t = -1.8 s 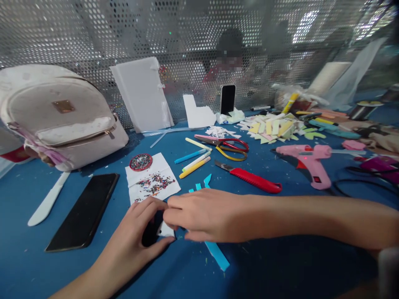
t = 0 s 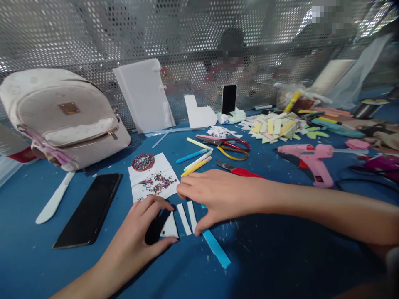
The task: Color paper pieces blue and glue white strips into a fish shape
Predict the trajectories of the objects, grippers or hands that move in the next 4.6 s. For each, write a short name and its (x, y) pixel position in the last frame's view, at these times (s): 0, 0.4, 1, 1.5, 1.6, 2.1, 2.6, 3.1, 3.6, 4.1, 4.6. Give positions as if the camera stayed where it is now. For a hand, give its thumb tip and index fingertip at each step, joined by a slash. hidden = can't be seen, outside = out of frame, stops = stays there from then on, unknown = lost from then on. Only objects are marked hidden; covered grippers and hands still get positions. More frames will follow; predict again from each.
blue and white paper strip: (215, 247) (215, 247) (215, 247) (230, 233) (231, 235) (219, 226) (210, 219) (203, 215) (204, 209) (207, 207) (207, 207)
blue and white paper strip: (202, 181) (202, 181) (202, 181) (202, 181) (202, 181) (202, 181) (202, 181) (202, 181) (202, 181) (202, 184) (227, 215)
left hand: (176, 233)/(173, 211) (178, 231)/(175, 209) (186, 227)/(184, 207) (195, 234)/(194, 199) (199, 236)/(197, 197) (195, 228)/(195, 195) (196, 228)/(194, 193) (198, 228)/(197, 194) (196, 228)/(195, 192) (196, 229)/(194, 195) (197, 229)/(196, 199)
right hand: (195, 235)/(188, 202) (198, 230)/(187, 205) (207, 253)/(194, 208) (233, 250)/(214, 226) (238, 239)/(218, 229) (214, 213)/(198, 210) (214, 209)/(203, 206) (209, 242)/(199, 200) (209, 227)/(198, 194) (205, 197)/(193, 173) (210, 200)/(214, 198)

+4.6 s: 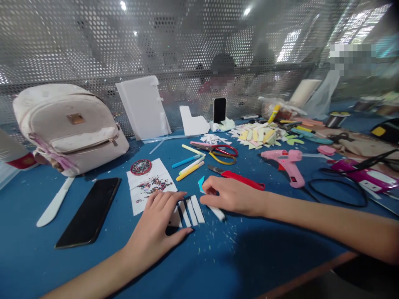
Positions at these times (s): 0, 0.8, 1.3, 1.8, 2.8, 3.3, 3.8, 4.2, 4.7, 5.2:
blue and white paper strip: (216, 211) (215, 215) (230, 206) (224, 205) (213, 215) (211, 207) (211, 205) (206, 204) stops
V-shaped blue and white paper fish tail: (201, 183) (201, 183) (201, 183) (201, 183) (201, 183) (201, 183) (201, 183) (201, 183) (204, 187) (215, 199)
left hand: (190, 225)/(189, 198) (196, 223)/(198, 190) (208, 219)/(212, 178) (207, 219)/(205, 180) (169, 221)/(176, 200) (175, 224)/(176, 194) (175, 221)/(175, 193) stops
right hand: (201, 199)/(205, 197) (220, 236)/(204, 205) (235, 229)/(217, 195) (233, 221)/(212, 196) (202, 207)/(196, 214) (203, 226)/(190, 197) (213, 226)/(196, 190) (210, 221)/(195, 191) (209, 194)/(198, 180) (222, 192)/(216, 196)

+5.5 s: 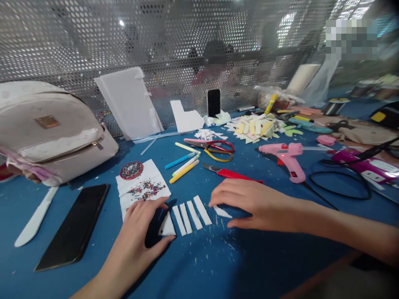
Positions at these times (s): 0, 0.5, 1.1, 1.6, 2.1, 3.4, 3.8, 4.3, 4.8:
V-shaped blue and white paper fish tail: (221, 212) (211, 205) stops
thin clear thread: hidden hidden hidden hidden hidden (168, 141) (164, 138) (155, 121) (85, 81)
left hand: (169, 230)/(169, 200) (170, 229)/(170, 200) (160, 232)/(168, 207) (177, 162)/(178, 154) (182, 161)/(183, 155) (170, 145)/(172, 141) (154, 139)/(153, 134) (139, 129)/(137, 126) (75, 99)/(81, 97)
right hand: (229, 227)/(213, 208) (218, 223)/(205, 196) (216, 215)/(208, 198) (218, 212)/(208, 201) (247, 216)/(232, 204) (167, 145)/(163, 141) (172, 139)/(171, 137) (168, 115)/(170, 116) (90, 62)/(96, 67)

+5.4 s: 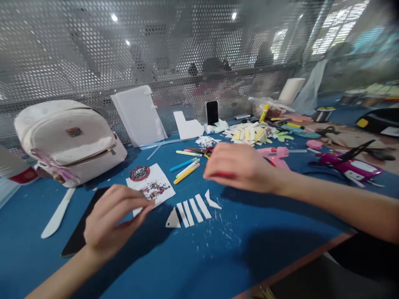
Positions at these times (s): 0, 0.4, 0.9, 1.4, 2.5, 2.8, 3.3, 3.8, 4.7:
scissors with red and yellow handles: (204, 153) (204, 153) (204, 153) (204, 153) (211, 154) (213, 154) (220, 155) (224, 181) (213, 170)
thin clear thread: (180, 189) (194, 205) (194, 205) (193, 205) hidden hidden hidden (178, 162) hidden
left hand: (149, 203)/(151, 205) (164, 215)/(170, 215) (160, 218)/(171, 216) (162, 222)/(172, 220) (198, 184)/(193, 184) (181, 167)/(179, 167) (165, 155)/(164, 154) (174, 158)/(176, 158) (176, 143)/(176, 144)
right hand: (208, 176)/(207, 177) (220, 195)/(218, 197) (219, 194)/(217, 199) (217, 194)/(217, 198) (211, 164)/(205, 157) (213, 155)/(211, 149) (210, 149)/(214, 162) (210, 175)/(221, 193) (195, 167)/(202, 169)

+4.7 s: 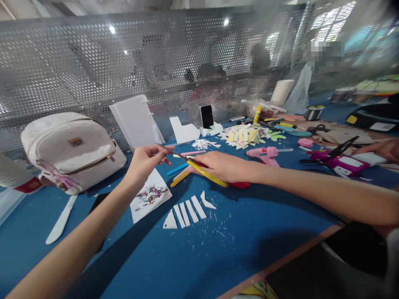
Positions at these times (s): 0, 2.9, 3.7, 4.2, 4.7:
scissors with red and yellow handles: (204, 172) (230, 169) stops
left hand: (170, 148)/(171, 149) (180, 245)/(180, 234) (184, 193)/(177, 186) (172, 202)/(172, 203) (160, 210)/(164, 208)
right hand: (187, 170)/(196, 172) (213, 235)/(196, 220) (186, 201)/(182, 201) (198, 189)/(197, 192) (203, 193)/(204, 195)

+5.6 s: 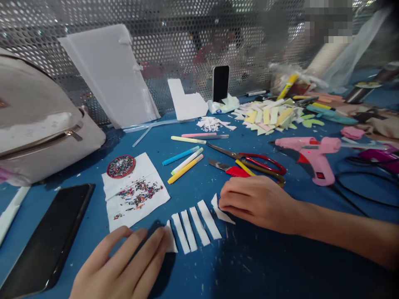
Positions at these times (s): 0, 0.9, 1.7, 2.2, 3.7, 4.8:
thin clear thread: (193, 218) (194, 219) (193, 219) (194, 221) (197, 208) (196, 207)
left hand: (145, 258)/(168, 242) (160, 262)/(168, 242) (156, 266)/(163, 246) (179, 255)/(167, 200) (179, 249)/(164, 196) (181, 251)/(167, 194)
right hand: (223, 205)/(224, 208) (227, 204)/(225, 209) (226, 205)/(225, 209) (226, 205)/(224, 208) (230, 197)/(228, 198) (228, 196)/(227, 196)

